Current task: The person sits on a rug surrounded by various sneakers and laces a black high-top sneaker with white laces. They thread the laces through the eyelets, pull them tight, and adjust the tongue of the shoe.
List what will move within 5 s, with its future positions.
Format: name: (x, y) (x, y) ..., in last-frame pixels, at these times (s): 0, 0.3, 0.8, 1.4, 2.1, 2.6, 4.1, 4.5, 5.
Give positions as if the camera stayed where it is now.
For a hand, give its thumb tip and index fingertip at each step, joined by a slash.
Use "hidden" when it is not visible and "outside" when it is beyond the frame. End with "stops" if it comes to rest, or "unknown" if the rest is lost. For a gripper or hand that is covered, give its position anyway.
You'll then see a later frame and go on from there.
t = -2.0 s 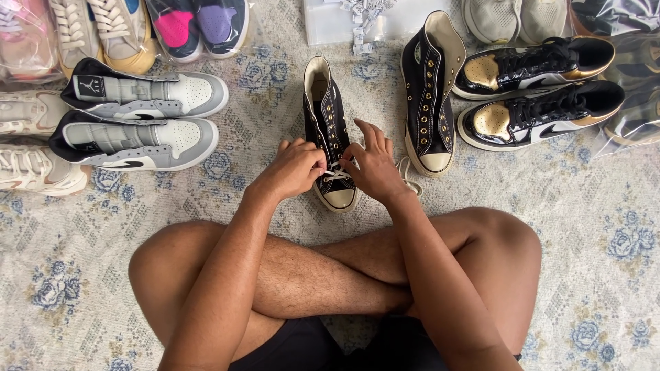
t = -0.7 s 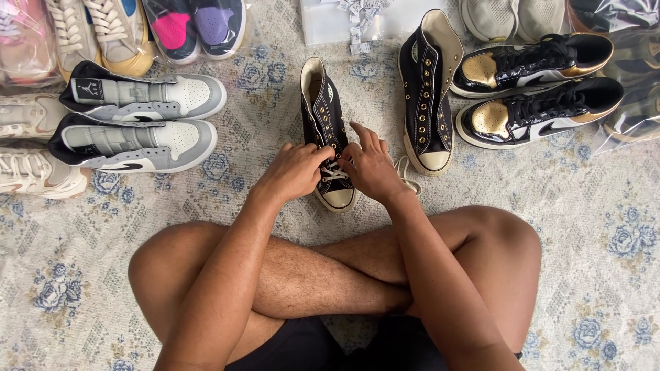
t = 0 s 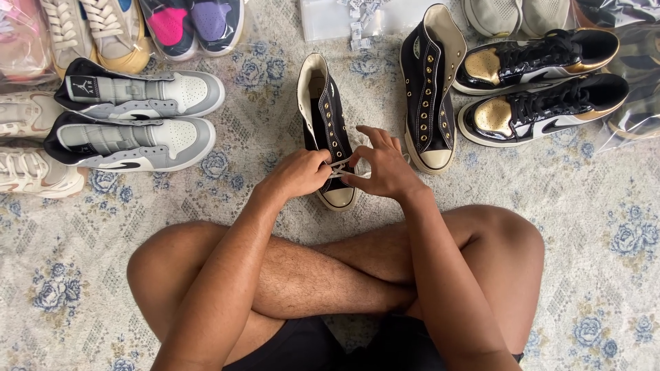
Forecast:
white shoelace: (338, 170) (340, 170) (342, 169) (340, 168) (313, 171) (340, 171) (345, 174) (338, 179) (338, 179)
left hand: (323, 171)/(328, 169) (323, 170)/(329, 170) (331, 168)/(334, 169) (325, 160)/(326, 178) (168, 182)/(151, 184) (328, 167)/(320, 161) (335, 203)/(334, 208) (321, 157)/(306, 160) (321, 154)/(311, 164)
right hand: (344, 180)/(354, 167) (350, 184)/(356, 181) (353, 173)/(363, 171) (360, 173)/(358, 173) (365, 166)/(376, 173) (354, 172)/(364, 176) (362, 188)/(365, 191) (352, 160)/(365, 163) (354, 150)/(357, 159)

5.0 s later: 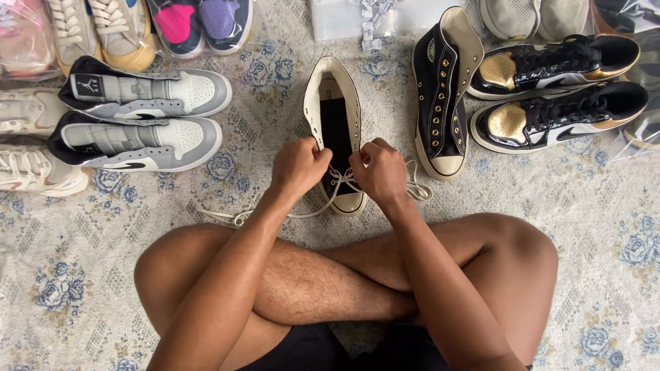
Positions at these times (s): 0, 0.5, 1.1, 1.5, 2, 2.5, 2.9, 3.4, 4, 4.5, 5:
black high-top sneaker: (335, 137) (335, 138) (343, 141) (347, 145) (335, 145) (333, 146) (330, 152) (330, 152) (328, 152) (331, 150) (329, 145)
left hand: (325, 158)/(315, 167) (325, 156)/(316, 165) (324, 153)/(313, 166) (325, 154)/(316, 166) (322, 152)/(319, 160) (314, 136)/(320, 113) (325, 131)/(326, 134) (308, 121)/(305, 129) (306, 115)/(303, 120) (314, 122)/(312, 114) (312, 134)/(323, 127)
right hand: (359, 154)/(362, 164) (345, 144)/(343, 143) (337, 114)/(333, 113) (343, 114)/(344, 115) (353, 120)/(342, 117) (345, 117)/(334, 113) (356, 114)/(343, 115) (353, 109)/(339, 91) (329, 158)/(347, 135) (330, 154)/(341, 128) (328, 155)/(346, 125)

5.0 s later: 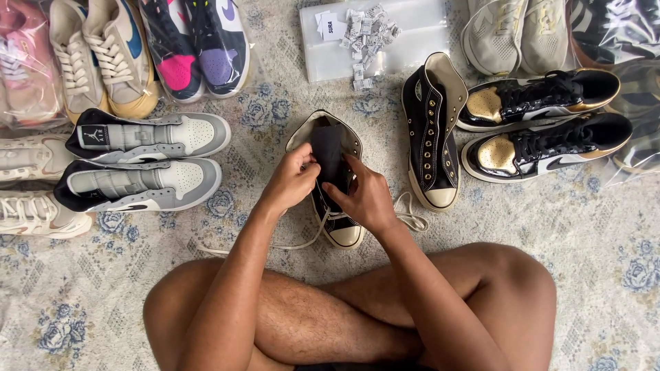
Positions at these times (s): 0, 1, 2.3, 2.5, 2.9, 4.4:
left hand: (314, 168)/(324, 160) (333, 163)/(306, 138) (301, 136)/(292, 136) (304, 137)/(286, 140) (334, 150)/(326, 138) (310, 168)/(302, 135)
right hand: (329, 188)/(346, 157) (342, 183)/(337, 179) (335, 199)/(351, 186) (327, 188)/(360, 145) (317, 206)/(339, 149) (322, 194)/(332, 139)

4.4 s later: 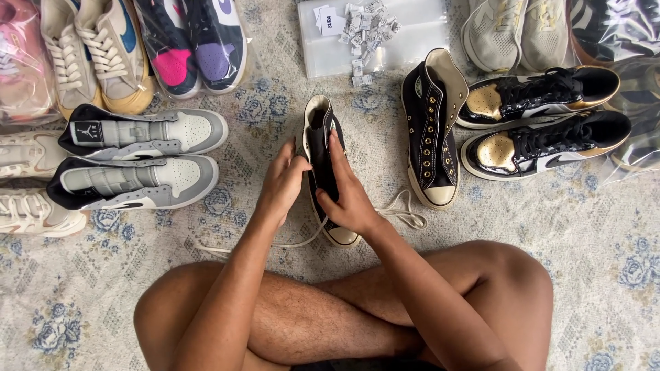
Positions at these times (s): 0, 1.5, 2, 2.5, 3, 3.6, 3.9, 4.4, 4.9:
left hand: (309, 165)/(301, 133) (321, 182)/(314, 185) (303, 187)/(303, 187) (329, 168)/(315, 168) (324, 159)/(320, 170) (332, 156)/(310, 166) (327, 159)/(318, 170) (318, 171)/(309, 175) (323, 173)/(318, 176)
right hand: (321, 191)/(331, 136) (334, 192)/(345, 180) (335, 172)/(345, 171) (336, 184)/(340, 183) (332, 184)/(338, 180) (331, 185)/(335, 187) (332, 183)/(337, 188) (335, 182)/(339, 183) (331, 184)/(335, 182)

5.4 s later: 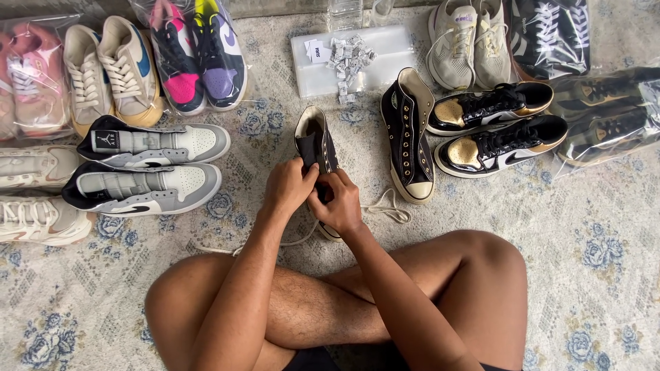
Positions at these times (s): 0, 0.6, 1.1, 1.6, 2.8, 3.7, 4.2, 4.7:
left hand: (313, 165)/(303, 180) (313, 176)/(299, 187) (312, 189)/(302, 193) (318, 191)/(310, 197) (312, 182)/(309, 183) (331, 194)/(315, 182) (305, 178)/(289, 170) (313, 159)/(314, 136)
right hand: (314, 189)/(318, 183) (328, 189)/(343, 164) (343, 190)/(348, 172) (350, 189)/(348, 178) (339, 188)/(343, 170) (338, 183)/(346, 169) (324, 189)/(333, 166) (340, 187)/(344, 166)

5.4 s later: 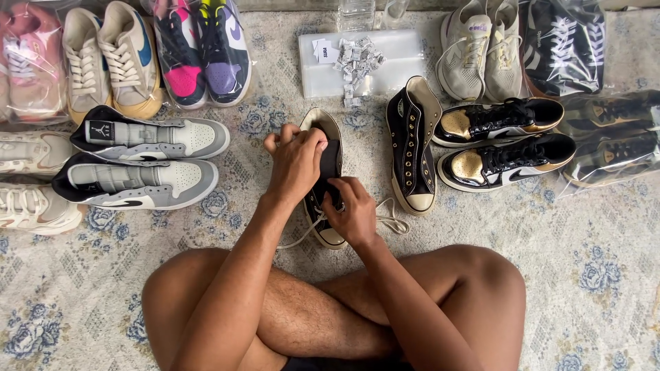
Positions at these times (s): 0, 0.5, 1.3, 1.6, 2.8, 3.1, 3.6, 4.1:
black high-top sneaker: (325, 178) (324, 178) (325, 179) (328, 178) (335, 162) (338, 170) (342, 175) (361, 195)
left hand: (328, 144)/(322, 144) (322, 141)/(313, 144) (317, 142)/(268, 127) (364, 178)/(307, 158) (315, 153)/(316, 166) (320, 156)/(321, 162) (318, 149)/(320, 164) (283, 135)/(324, 133)
right hand: (330, 193)/(330, 180) (329, 193)/(330, 183) (339, 184)/(351, 175) (346, 191)/(345, 159) (356, 179)/(376, 143) (353, 183)/(353, 169) (368, 162)/(349, 176) (371, 191)/(330, 173)

